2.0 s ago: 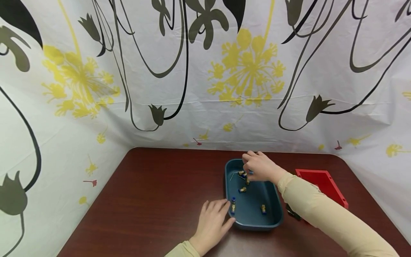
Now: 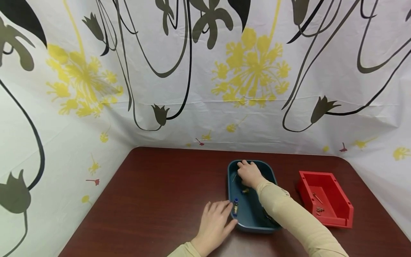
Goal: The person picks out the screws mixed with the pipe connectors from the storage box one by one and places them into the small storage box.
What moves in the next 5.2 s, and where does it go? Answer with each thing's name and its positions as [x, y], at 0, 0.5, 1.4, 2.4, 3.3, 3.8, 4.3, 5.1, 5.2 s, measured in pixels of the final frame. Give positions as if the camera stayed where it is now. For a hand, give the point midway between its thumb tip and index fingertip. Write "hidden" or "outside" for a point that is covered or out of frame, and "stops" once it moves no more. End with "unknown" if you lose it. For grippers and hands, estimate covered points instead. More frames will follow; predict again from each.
right hand: [246, 179] [246, 179] [243, 185] [242, 186] [247, 184] [255, 185] [265, 186] [285, 186] [290, 186]

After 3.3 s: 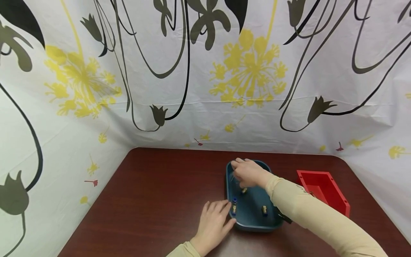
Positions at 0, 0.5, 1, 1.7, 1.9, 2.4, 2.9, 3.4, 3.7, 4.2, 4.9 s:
small metal screw: hidden hidden hidden [274, 184] [278, 184] [292, 183] [306, 182] hidden hidden hidden hidden
right hand: [245, 184] [253, 184] [263, 186] [282, 185] [287, 184] [301, 183] [312, 184] [323, 186] [325, 188] [324, 196] [313, 203]

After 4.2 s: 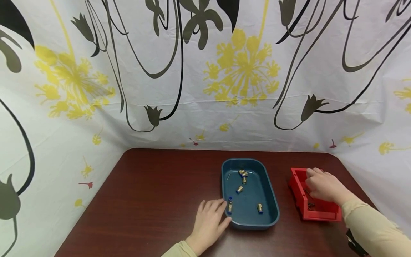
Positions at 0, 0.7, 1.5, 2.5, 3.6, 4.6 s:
right hand: [317, 193] [307, 200] [312, 199] [285, 162] [238, 172] [234, 179]

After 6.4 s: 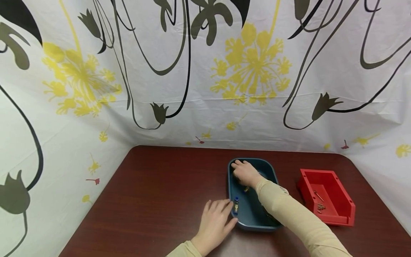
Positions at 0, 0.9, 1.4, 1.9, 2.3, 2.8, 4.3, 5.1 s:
right hand: [241, 179] [242, 182] [242, 179] [243, 174] [247, 173] [261, 176] [325, 185] [327, 196]

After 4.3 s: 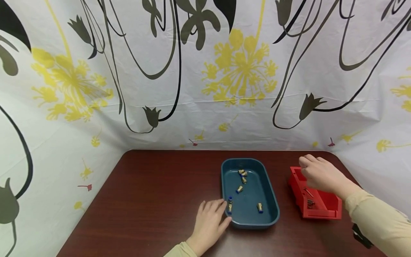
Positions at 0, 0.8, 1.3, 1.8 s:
right hand: [312, 180] [315, 191] [312, 194] [311, 197]

